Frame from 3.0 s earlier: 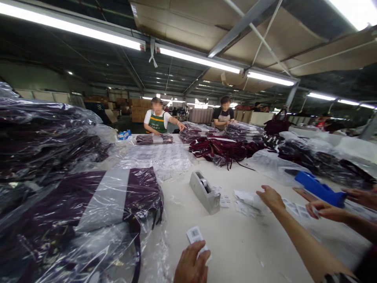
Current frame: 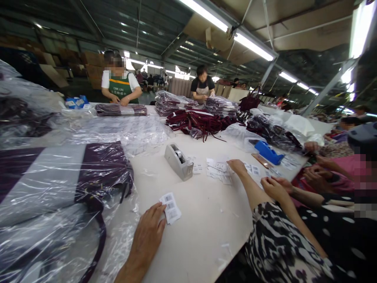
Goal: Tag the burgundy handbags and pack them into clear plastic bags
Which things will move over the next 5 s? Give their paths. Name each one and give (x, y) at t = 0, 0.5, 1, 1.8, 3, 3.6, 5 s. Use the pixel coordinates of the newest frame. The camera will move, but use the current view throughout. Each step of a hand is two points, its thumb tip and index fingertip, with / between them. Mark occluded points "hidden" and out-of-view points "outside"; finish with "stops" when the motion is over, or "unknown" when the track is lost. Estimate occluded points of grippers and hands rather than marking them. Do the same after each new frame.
bunch of white hang tags with strings: hidden (221, 166) (217, 164) (184, 249) outside outside outside
left hand: (161, 218)/(166, 207) (161, 219)/(166, 207) (162, 218)/(166, 207) (177, 257)/(174, 208) outside outside unknown
right hand: (227, 161)/(230, 159) (229, 160)/(232, 160) (230, 153)/(231, 158) (198, 242)/(196, 259) outside/(182, 277) outside outside

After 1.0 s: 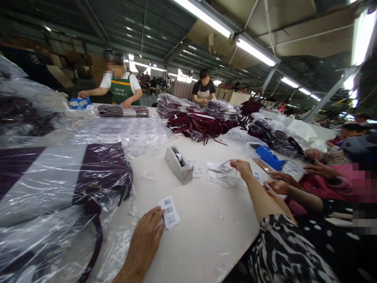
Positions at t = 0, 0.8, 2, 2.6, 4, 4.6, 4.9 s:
bunch of white hang tags with strings: (217, 167) (181, 259) outside outside outside outside outside
left hand: (160, 223)/(165, 212) (174, 267)/(173, 214) outside outside unknown
right hand: (231, 157)/(231, 162) (196, 252)/(194, 271) outside outside outside outside outside

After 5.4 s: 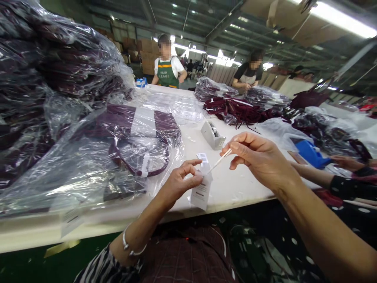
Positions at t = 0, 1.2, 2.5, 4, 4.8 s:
bunch of white hang tags with strings: (201, 191) (200, 182) (206, 185) (227, 164) (227, 164)
left hand: (202, 179)/(197, 182) (175, 165)/(198, 170) (203, 187)/(206, 173) (205, 191)/(204, 190) (201, 186)/(203, 178)
right hand: (231, 145)/(230, 150) (215, 175)/(222, 177) (209, 187)/(207, 189) (216, 184)/(211, 184) (211, 187)/(209, 187)

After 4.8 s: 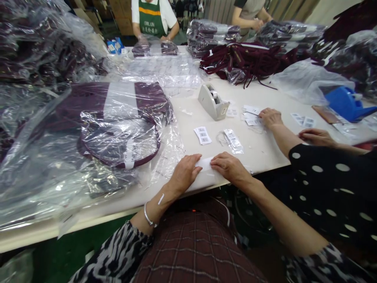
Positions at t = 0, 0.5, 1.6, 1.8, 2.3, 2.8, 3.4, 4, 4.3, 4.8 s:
white hang tag with string: (206, 165) (205, 165) (207, 157) (207, 161) (206, 167) (200, 164) stops
left hand: (200, 167)/(201, 158) (202, 175)/(200, 165) (199, 170)/(200, 161) (199, 170)/(201, 161) (203, 178)/(199, 168) (199, 178)/(198, 177) (201, 175)/(198, 174) (201, 173)/(198, 173) (200, 174)/(198, 173) (190, 158)/(189, 147)
right hand: (213, 166)/(211, 166) (212, 167)/(210, 167) (216, 167)/(215, 158) (215, 167)/(217, 159) (206, 157)/(208, 155) (199, 154)/(193, 152) (204, 135)/(202, 132) (202, 138)/(201, 126) (203, 131)/(203, 125) (203, 128)/(207, 127)

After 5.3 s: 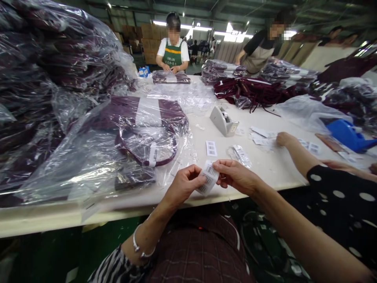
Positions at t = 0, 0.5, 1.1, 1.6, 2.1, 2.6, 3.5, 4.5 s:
single barcode sticker sheet: (207, 178) (208, 186) (208, 187) (211, 190) (203, 185) (204, 171) (199, 171) (198, 172)
small barcode sticker: hidden hidden hidden hidden (209, 193) (210, 179) (209, 184) (207, 187)
left hand: (209, 178)/(205, 179) (206, 189)/(207, 173) (209, 184)/(206, 184) (206, 186)/(209, 182) (197, 182)/(202, 185) (191, 180)/(198, 172) (196, 180)/(198, 187) (202, 187)/(201, 192)
right hand: (213, 164)/(215, 173) (209, 176)/(213, 182) (213, 187)/(214, 189) (220, 188)/(219, 192) (221, 189)/(216, 193) (214, 180)/(213, 185) (212, 184)/(212, 191) (223, 181)/(222, 178)

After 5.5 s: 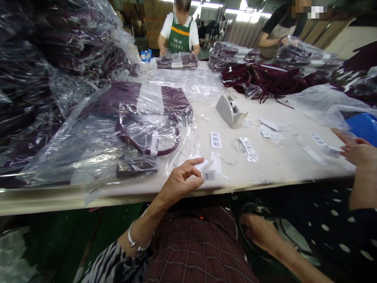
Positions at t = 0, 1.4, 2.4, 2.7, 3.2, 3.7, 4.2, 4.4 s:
small barcode sticker: (209, 175) (222, 159) (215, 163) stops
left hand: (202, 180)/(200, 182) (211, 182)/(212, 170) (209, 183)/(209, 174) stops
right hand: (241, 228)/(242, 228) (225, 157)/(226, 160) (216, 160)/(218, 162) stops

